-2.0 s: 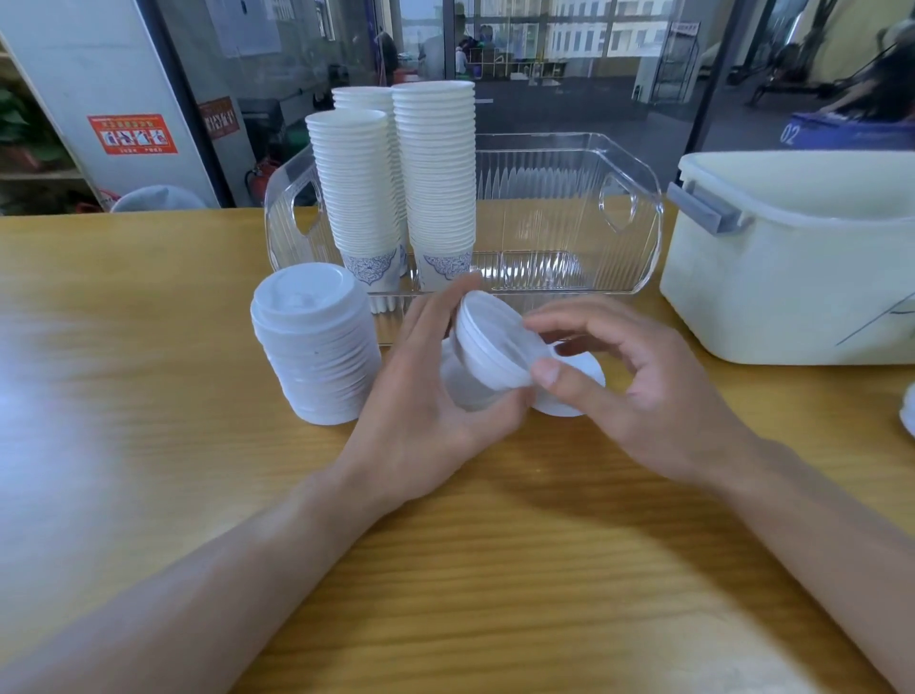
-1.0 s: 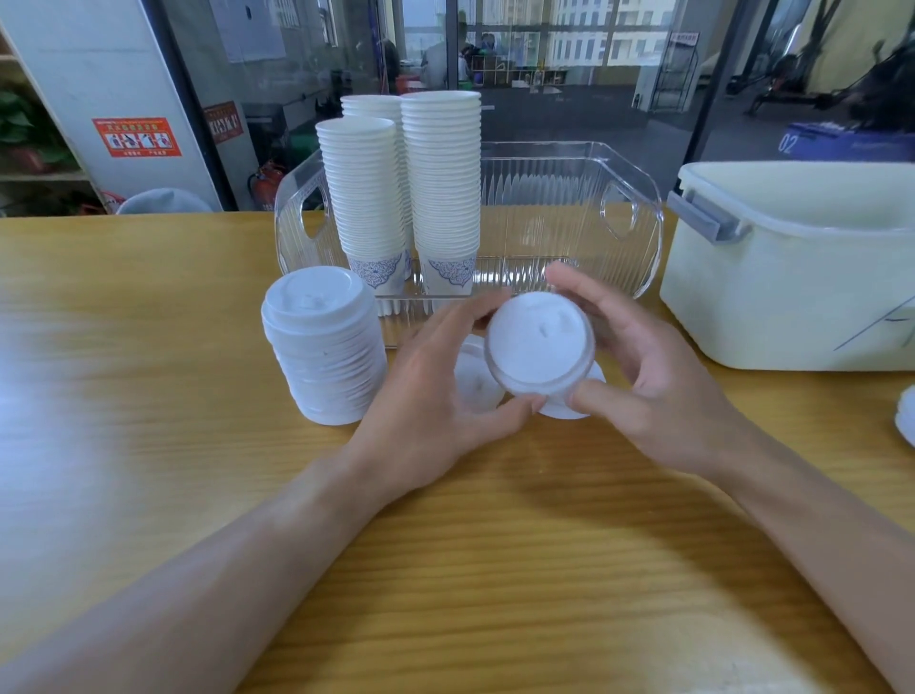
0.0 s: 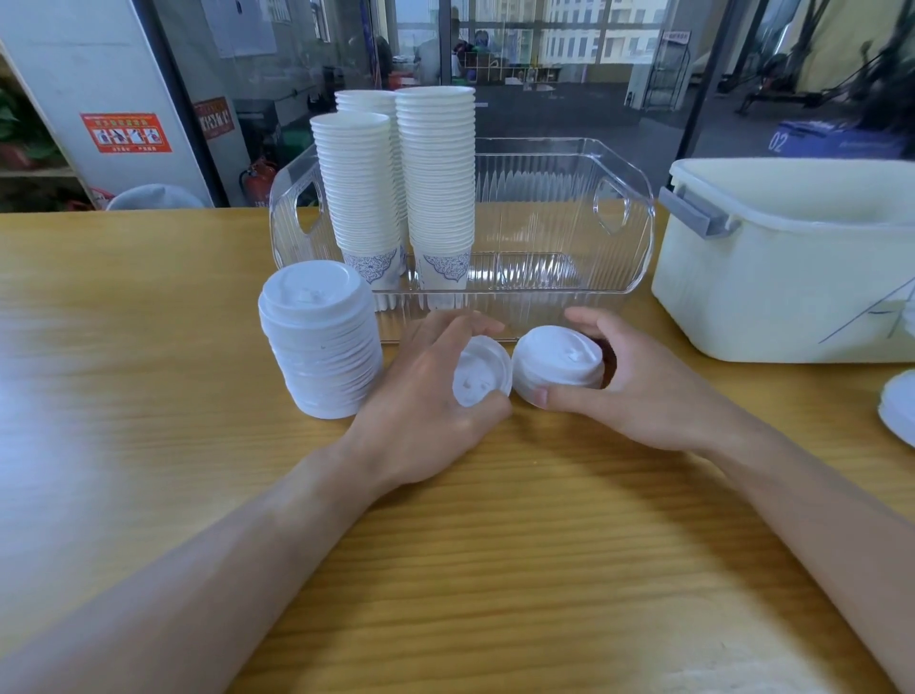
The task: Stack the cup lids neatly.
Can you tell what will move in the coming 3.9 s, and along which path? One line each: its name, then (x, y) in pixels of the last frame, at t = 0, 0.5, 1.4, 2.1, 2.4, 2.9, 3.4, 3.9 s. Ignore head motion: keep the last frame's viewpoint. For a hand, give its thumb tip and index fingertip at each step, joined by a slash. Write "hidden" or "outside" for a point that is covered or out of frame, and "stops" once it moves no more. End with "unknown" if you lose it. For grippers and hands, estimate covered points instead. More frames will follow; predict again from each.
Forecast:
small bunch of white cup lids: (480, 371) (483, 373) (481, 367) (483, 359) (495, 355) (529, 332) (487, 349) (482, 378)
left hand: (502, 397)/(502, 331) (503, 409)/(499, 324) (506, 407)/(467, 304) (515, 404)/(452, 289) (525, 409)/(466, 276) (550, 409)/(493, 283) (519, 396)/(481, 297) (498, 400)/(485, 309)
right hand: (531, 399)/(558, 309) (516, 396)/(552, 327) (533, 401)/(545, 333) (531, 419)/(559, 312) (518, 378)/(535, 299) (548, 362)/(527, 296) (567, 389)/(538, 304) (554, 407)/(554, 310)

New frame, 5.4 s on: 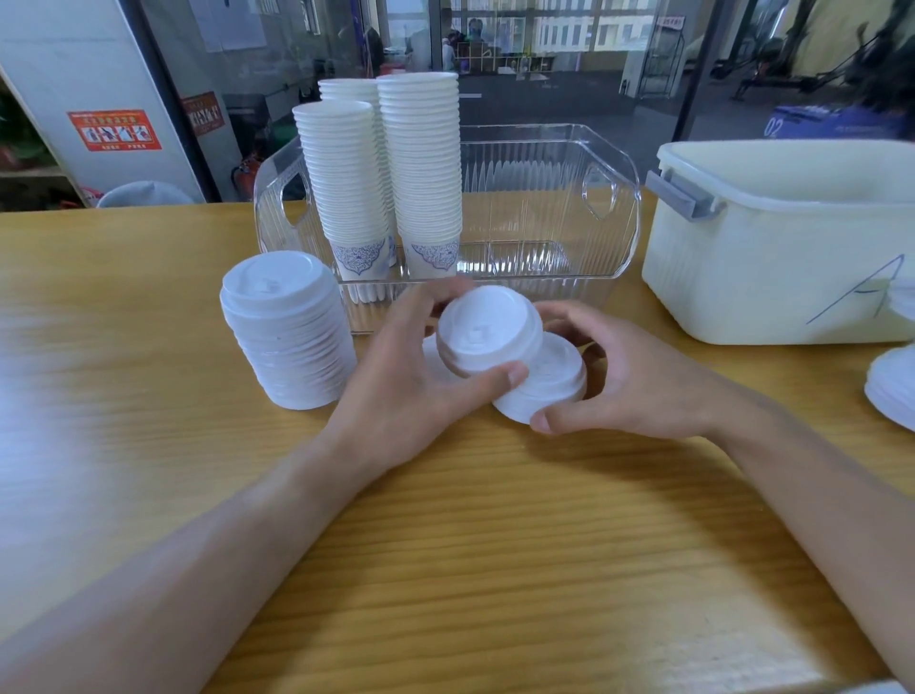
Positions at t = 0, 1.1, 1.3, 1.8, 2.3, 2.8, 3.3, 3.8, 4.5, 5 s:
short stack of white cup lids: (548, 381) (533, 373) (530, 376) (508, 392) (506, 382) (506, 377) (506, 375) (503, 368) (409, 346) (402, 342)
small bunch of white cup lids: (489, 332) (447, 359) (451, 320) (498, 353) hidden hidden hidden hidden hidden hidden
left hand: (519, 376)/(473, 295) (476, 383)/(444, 311) (482, 348)/(442, 280) (519, 389)/(493, 303) (509, 405)/(505, 326) (509, 429)/(507, 334) (513, 431)/(493, 309) (346, 345)/(347, 310) (331, 347)/(247, 280) (259, 313)/(218, 265)
right hand: (536, 432)/(516, 316) (535, 401)/(523, 327) (535, 405)/(520, 335) (524, 424)/(515, 313) (512, 437)/(505, 318) (512, 404)/(504, 325) (504, 395)/(511, 309) (490, 434)/(535, 306) (389, 405)/(430, 312) (418, 393)/(476, 307)

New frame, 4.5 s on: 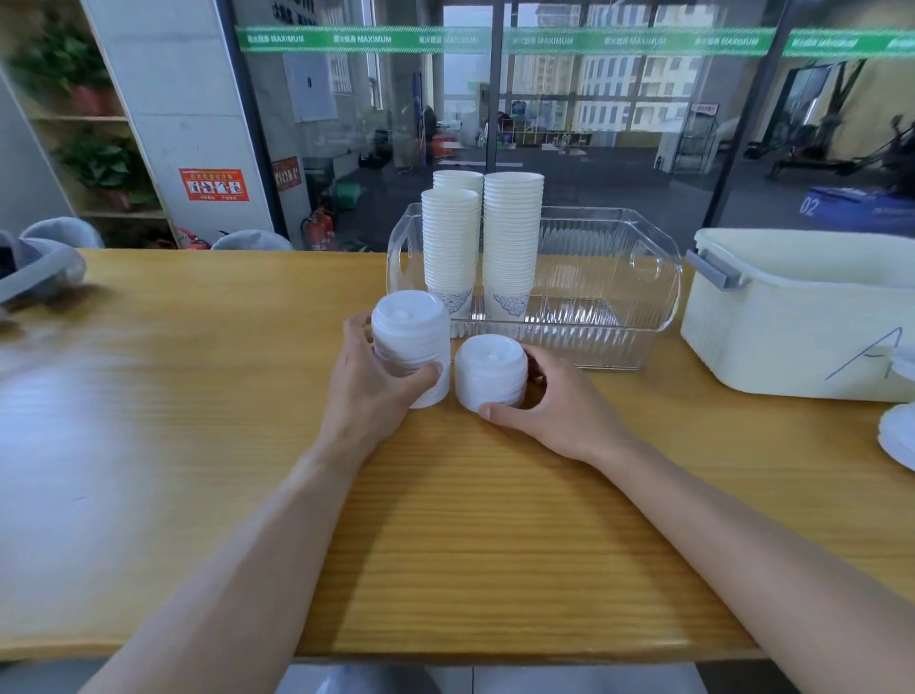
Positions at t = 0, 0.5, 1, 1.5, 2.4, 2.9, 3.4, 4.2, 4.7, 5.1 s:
small stack of white cup lids: (899, 435) (899, 435) (899, 435) (899, 435) (870, 435) (616, 391) (605, 388) (587, 380) (585, 362) (600, 372)
few nested white cup lids: hidden hidden hidden hidden hidden hidden hidden (637, 401) (653, 368) (675, 344)
bunch of nested white cup lids: (905, 362) (905, 362) (905, 362) (905, 362) (902, 381) (672, 357) (635, 342) stops
bunch of nested white cup lids: hidden hidden outside outside outside (759, 396) (738, 383) (698, 357) stops
bunch of nested white cup lids: hidden hidden hidden hidden outside (831, 437) (794, 410) stops
left hand: (436, 367)/(378, 313) (406, 334)/(379, 300) (606, 427)/(597, 387) outside/(858, 399) (914, 476)/(906, 425) (653, 419)/(614, 357) (619, 413)/(590, 362) (603, 412)/(564, 355) (598, 387)/(556, 344) (606, 405)/(575, 360)
right hand: (478, 414)/(507, 347) (501, 407)/(544, 346) (672, 449)/(696, 393) outside outside (735, 426)/(765, 385) (649, 381)/(633, 343) (606, 428)/(620, 382) (630, 393)/(653, 362) (686, 342)/(679, 341)

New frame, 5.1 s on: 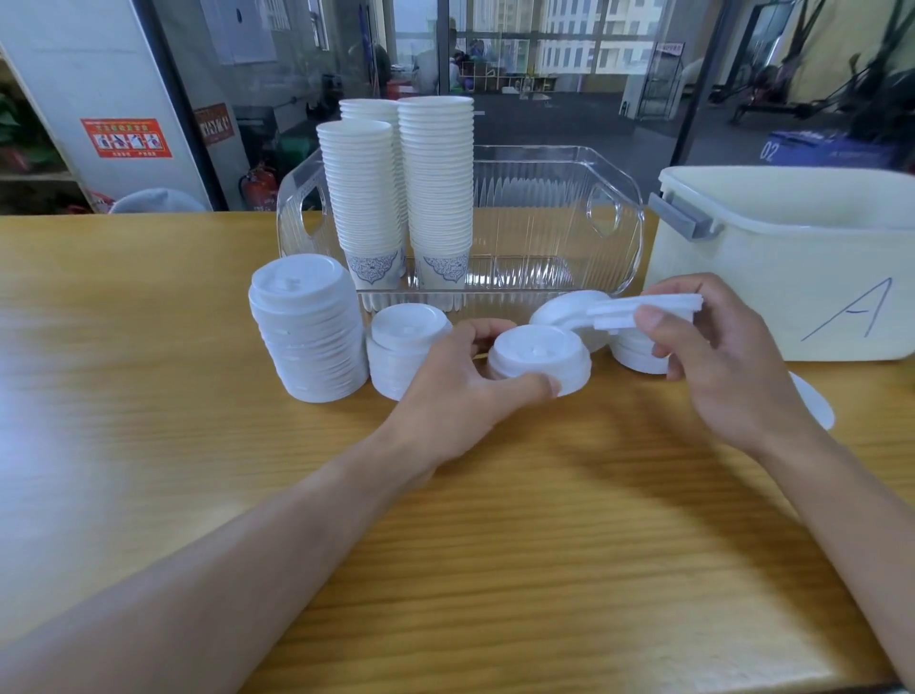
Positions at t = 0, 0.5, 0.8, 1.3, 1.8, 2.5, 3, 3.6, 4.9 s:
small stack of white cup lids: (539, 359) (566, 423) (565, 441) (565, 441) (565, 441) (556, 433) (552, 432) (497, 361) (376, 332)
few nested white cup lids: (638, 310) (595, 356) (589, 368) (556, 353) (557, 381) (548, 414) hidden hidden hidden
left hand: (554, 393)/(520, 335) (570, 424)/(544, 320) (559, 425)/(555, 317) (576, 395)/(540, 311) (575, 436)/(562, 331) (581, 482)/(553, 374) (544, 472)/(555, 375) (445, 429)/(464, 427) (450, 441)/(479, 428)
right hand: (651, 309)/(643, 306) (635, 301)/(610, 362) (615, 317)/(611, 374) (603, 331)/(592, 331) (590, 347)/(566, 332) (565, 437)/(549, 383) (542, 472)/(532, 379) (501, 397)/(522, 306) (391, 370)/(410, 295)

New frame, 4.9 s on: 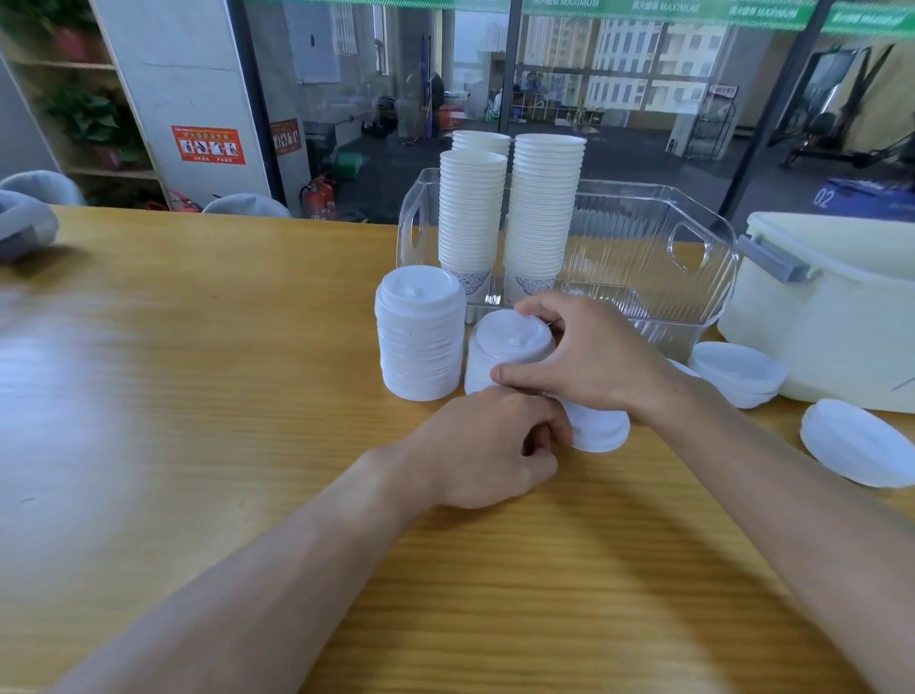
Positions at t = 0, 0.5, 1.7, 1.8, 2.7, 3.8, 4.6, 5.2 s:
short stack of white cup lids: (500, 361) (562, 379) (573, 389) (574, 397) (579, 386) stops
small stack of white cup lids: (512, 341) (566, 349) hidden hidden hidden hidden hidden hidden
few nested white cup lids: (596, 426) (596, 426) (640, 346) (605, 343) (578, 355) hidden hidden hidden
bunch of nested white cup lids: (719, 386) (719, 386) (719, 386) (719, 386) (719, 386) (693, 384) (688, 402) (687, 407)
left hand: (546, 449)/(572, 440) (539, 369)/(539, 358) (591, 405)/(555, 332) (596, 407)/(551, 322) (600, 416)/(556, 327) (596, 395)/(567, 330) stops
right hand: (494, 377)/(510, 311) (554, 392)/(549, 317) (613, 351)/(628, 308) (568, 354)/(590, 313) (558, 377)/(577, 319) (643, 400)/(675, 340) (631, 426)/(643, 349) (645, 410)/(657, 328)

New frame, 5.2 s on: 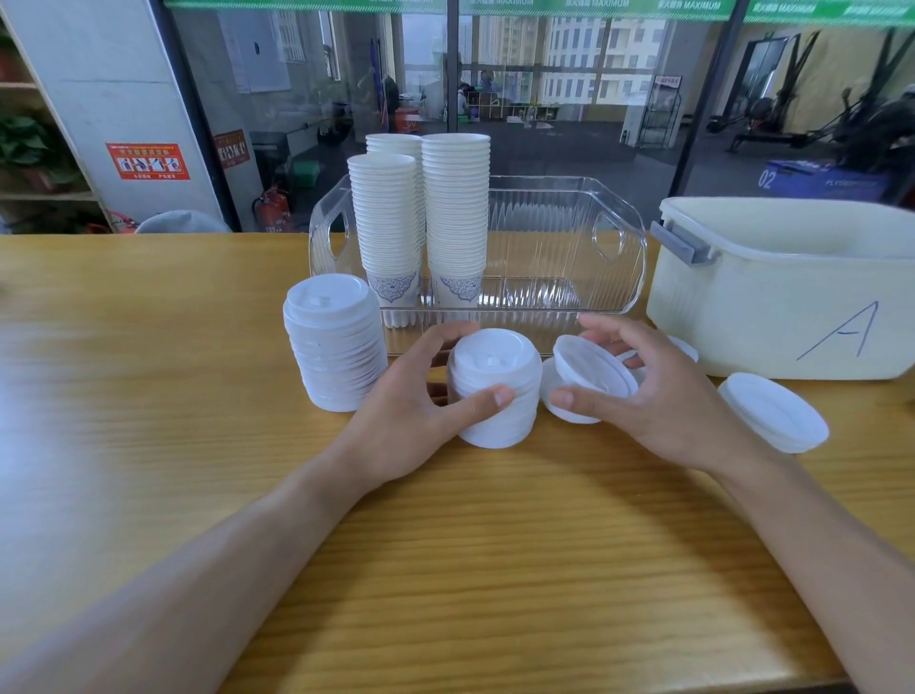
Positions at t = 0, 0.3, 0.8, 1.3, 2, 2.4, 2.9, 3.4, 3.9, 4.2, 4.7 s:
bunch of nested white cup lids: (578, 396) (572, 396) (572, 396) (572, 396) (577, 374) (585, 312) (457, 302) (455, 322) (492, 344) (488, 341) (458, 304)
white cup lid: (595, 368) (609, 323) (506, 336) (499, 345) hidden hidden hidden hidden hidden hidden hidden
left hand: (504, 393)/(479, 328) (506, 393)/(479, 329) (510, 396)/(483, 328) (507, 384)/(483, 323) (503, 382)/(486, 325) (506, 385)/(489, 322) (490, 347)/(447, 275) (488, 367)/(444, 277) (516, 384)/(496, 313) (464, 355)/(485, 316) (465, 323)/(447, 305)
right hand: (556, 402)/(572, 318) (607, 302)/(586, 294) (520, 312)/(505, 304) (556, 319)/(545, 299) (545, 410)/(563, 327) (559, 342)/(595, 273) (474, 356)/(482, 279) (492, 399)/(493, 315) (494, 412)/(496, 312) (492, 410)/(492, 324) (492, 428)/(492, 335)

